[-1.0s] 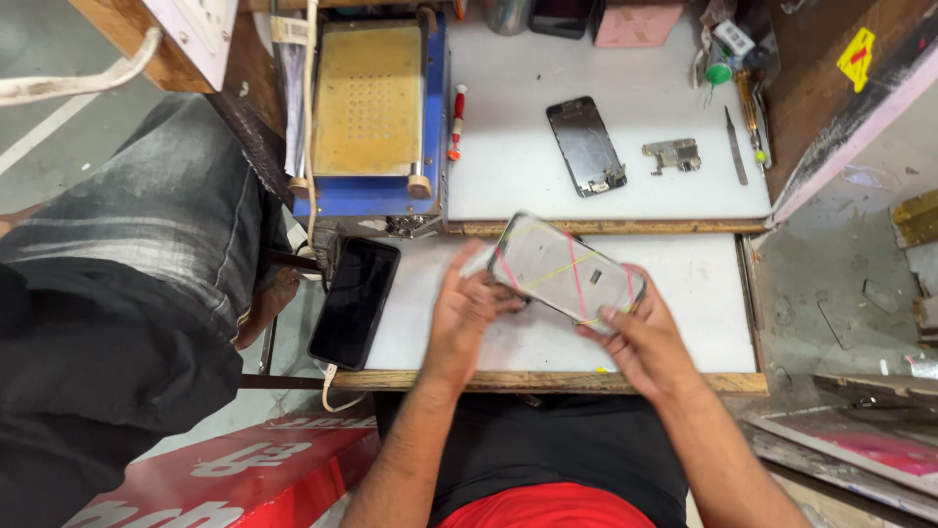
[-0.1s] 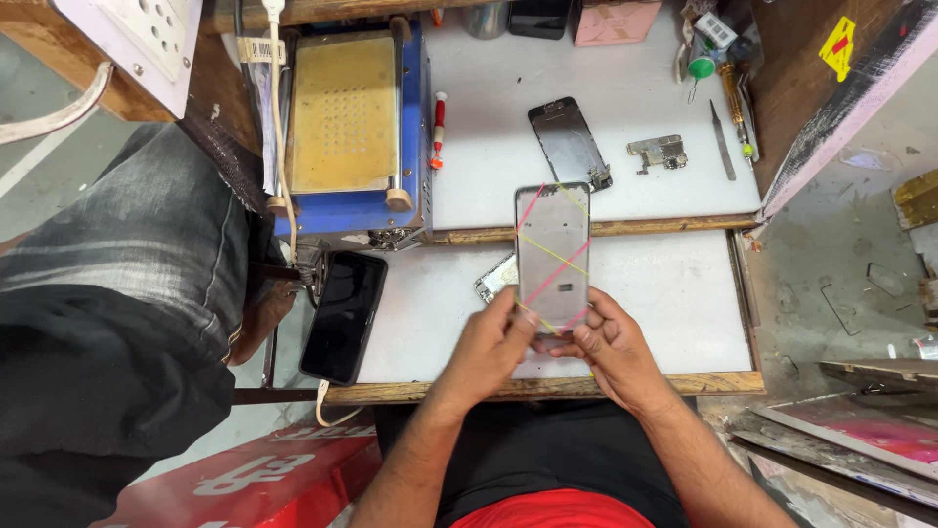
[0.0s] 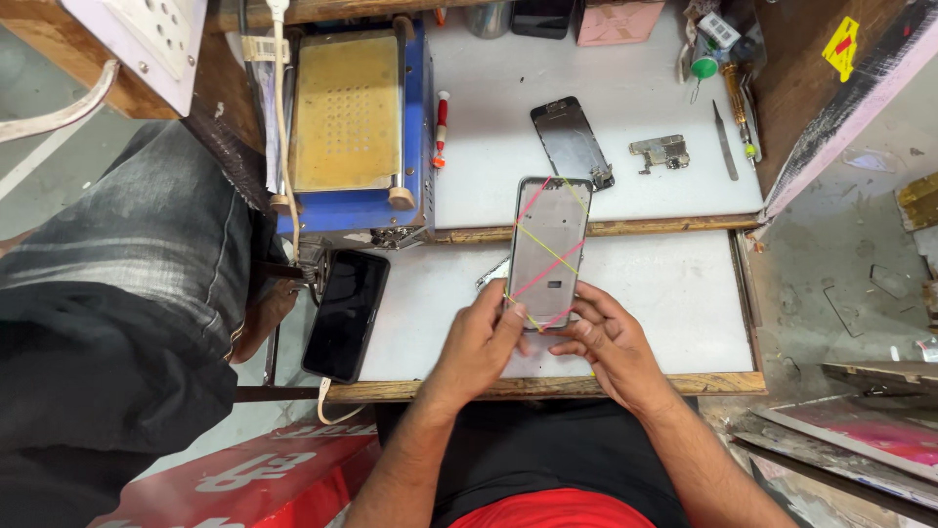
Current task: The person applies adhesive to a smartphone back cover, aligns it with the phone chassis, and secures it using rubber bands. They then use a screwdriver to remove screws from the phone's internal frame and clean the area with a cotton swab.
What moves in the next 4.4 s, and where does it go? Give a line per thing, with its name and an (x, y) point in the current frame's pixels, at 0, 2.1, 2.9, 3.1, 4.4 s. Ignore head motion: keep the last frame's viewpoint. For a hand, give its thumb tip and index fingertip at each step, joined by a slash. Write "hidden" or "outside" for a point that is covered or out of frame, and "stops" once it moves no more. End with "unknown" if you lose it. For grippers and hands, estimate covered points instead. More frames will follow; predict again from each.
red screwdriver with orange tip ring: (441, 126) (441, 126) (441, 126) (441, 126) (487, 293)
right hand: (582, 324)/(571, 284) (563, 340)/(546, 332) (621, 319)/(600, 307) (608, 317)/(589, 302) (583, 337)/(579, 324)

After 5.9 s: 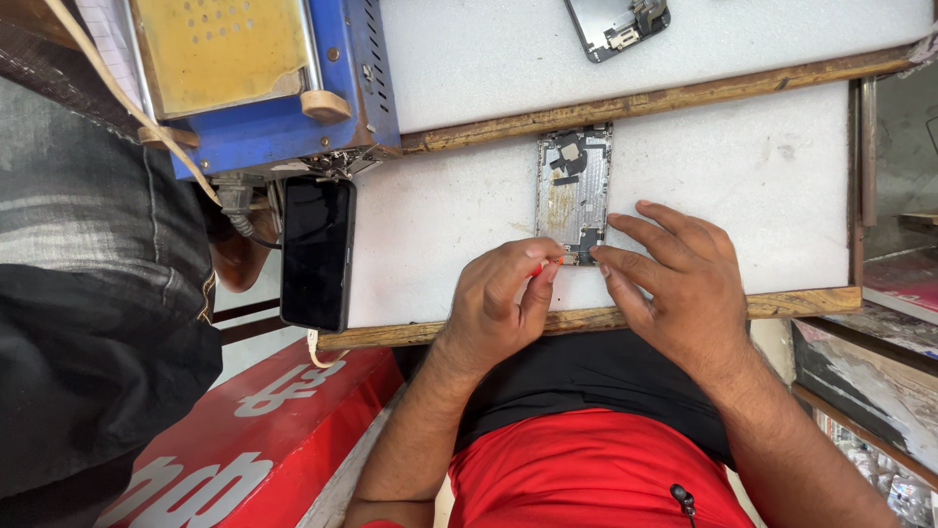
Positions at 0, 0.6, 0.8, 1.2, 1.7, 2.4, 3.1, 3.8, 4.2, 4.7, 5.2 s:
red screwdriver with orange tip ring: (538, 270) (521, 247) (521, 250) (519, 256) (526, 259) (537, 263) (555, 272) (574, 280) hidden hidden hidden
left hand: (559, 268)/(542, 250) (544, 255)/(513, 220) (537, 258)/(506, 221) (541, 260)/(503, 224) (549, 260)/(511, 229) (558, 265)/(535, 245) (554, 274)/(570, 254) (580, 284)/(592, 266) (575, 277)/(575, 269) (550, 276)/(566, 260) (567, 264)/(572, 244)
right hand: (607, 270)/(601, 253) (610, 270)/(600, 253) (609, 269)/(603, 254) (611, 269)/(602, 250) (594, 262)/(590, 241) (635, 250)/(601, 231) (634, 248)/(604, 232) (628, 249)/(604, 233) (626, 246)/(602, 231) (622, 246)/(602, 233) (616, 252)/(600, 233)

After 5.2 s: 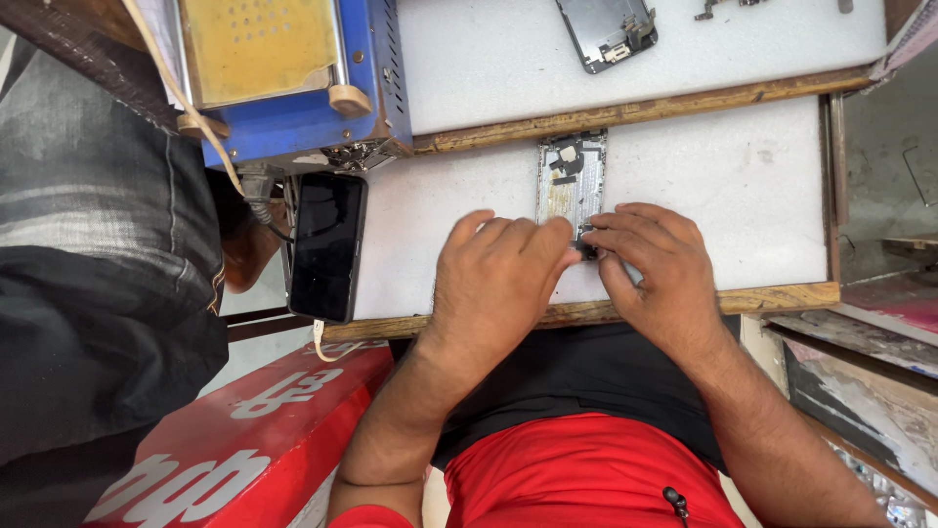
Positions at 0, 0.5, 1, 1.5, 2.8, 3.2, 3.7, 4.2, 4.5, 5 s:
red screwdriver with orange tip ring: hidden hidden (520, 247) (495, 207) (507, 202) (498, 206) (497, 217) (491, 231) (491, 225) (490, 223)
left hand: (563, 261)/(568, 241) (563, 261)/(568, 231) (540, 247)/(513, 216) (501, 217)/(500, 163) (518, 209)/(529, 162) (511, 220)/(523, 175) (510, 223)/(520, 184) (504, 234)/(513, 198) stops
right hand: (609, 254)/(594, 236) (601, 256)/(592, 238) (579, 258)/(581, 237) (633, 207)/(629, 152) (608, 218)/(604, 192) (613, 222)/(602, 203) (608, 230)/(599, 208) (604, 240)/(594, 208) stops

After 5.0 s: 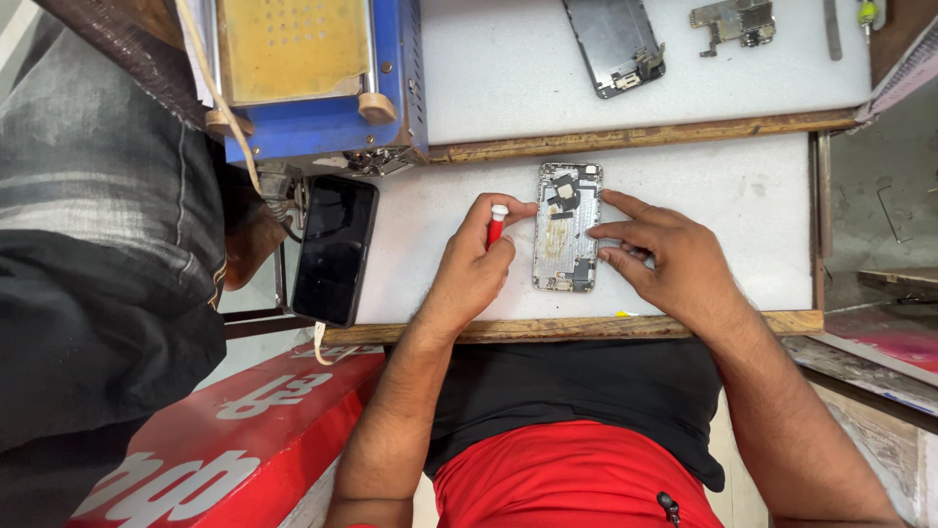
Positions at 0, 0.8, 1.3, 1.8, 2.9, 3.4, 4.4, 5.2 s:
red screwdriver with orange tip ring: (494, 235) (458, 253) (487, 279) (538, 283) (552, 293) (565, 299) (580, 305) hidden
left hand: (506, 243)/(520, 211) (474, 248)/(479, 222) (508, 278)/(471, 252) (564, 283)/(537, 260) (567, 298)/(546, 287) (587, 306)/(596, 293) (588, 307)/(602, 279) (595, 314)/(609, 272)
right hand: (605, 257)/(597, 233) (618, 242)/(613, 224) (588, 308)/(579, 288) (594, 305)/(591, 291) (585, 302)/(586, 292) (593, 308)/(590, 291) (594, 306)/(593, 281) (601, 306)/(597, 278)

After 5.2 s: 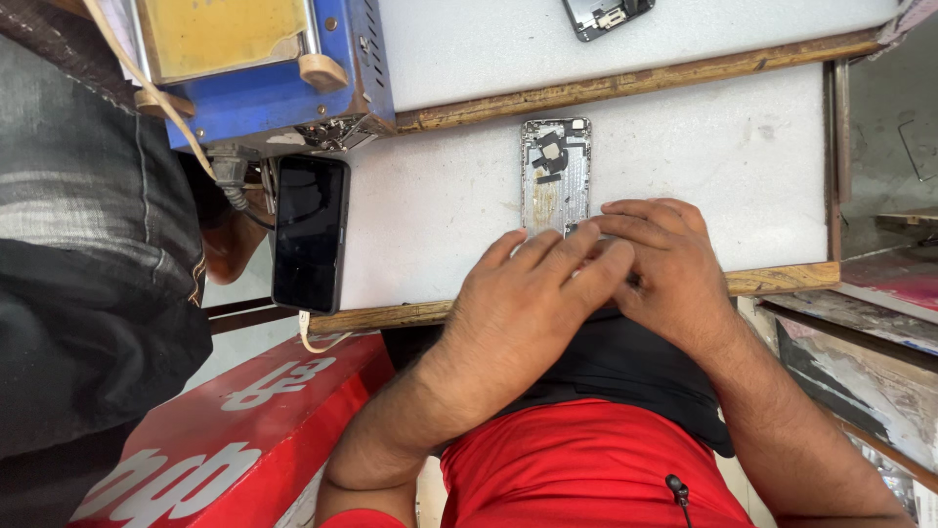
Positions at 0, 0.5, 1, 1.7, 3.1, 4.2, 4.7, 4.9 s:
red screwdriver with orange tip ring: hidden hidden hidden (483, 239) (455, 229) (515, 257) (526, 264) (545, 279)
left hand: (590, 284)/(603, 237) (586, 277)/(594, 250) (580, 270)/(586, 241) (500, 228)/(464, 207) (449, 226)/(413, 191) (546, 258)/(509, 227) (548, 265)/(525, 243) (553, 285)/(561, 274)
right hand: (601, 274)/(594, 244) (596, 272)/(593, 253) (592, 272)/(591, 255) (588, 267)/(584, 253) (626, 186)/(608, 174) (596, 242)/(588, 226) stops

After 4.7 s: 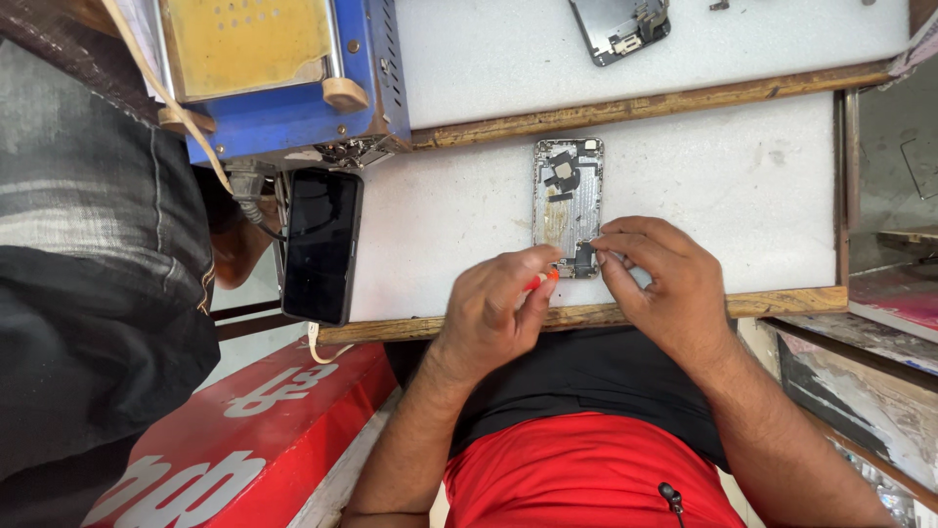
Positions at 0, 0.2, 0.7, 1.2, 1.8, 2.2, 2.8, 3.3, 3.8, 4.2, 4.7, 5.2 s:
red screwdriver with orange tip ring: (536, 280) (556, 296) (561, 291) (555, 286) hidden hidden hidden hidden hidden (508, 260) (497, 231) (497, 234)
left hand: (558, 282)/(537, 261) (562, 301)/(572, 292) (571, 309)/(587, 287) (564, 306)/(578, 291) (558, 296)/(569, 280) (564, 289)/(583, 268) (554, 293)/(569, 271) (563, 288)/(569, 269) (564, 290)/(574, 262) (536, 255)/(499, 230) (515, 227)/(476, 202) (515, 234)/(475, 206)
right hand: (606, 257)/(599, 239) (609, 258)/(601, 239) (605, 261)/(595, 245) (603, 258)/(594, 245) (604, 259)/(594, 245) (604, 258)/(596, 245) (604, 258)/(594, 244) (606, 256)/(594, 245) (606, 255)/(596, 244) (623, 249)/(614, 219) (605, 248)/(604, 225) (569, 242)/(574, 228)

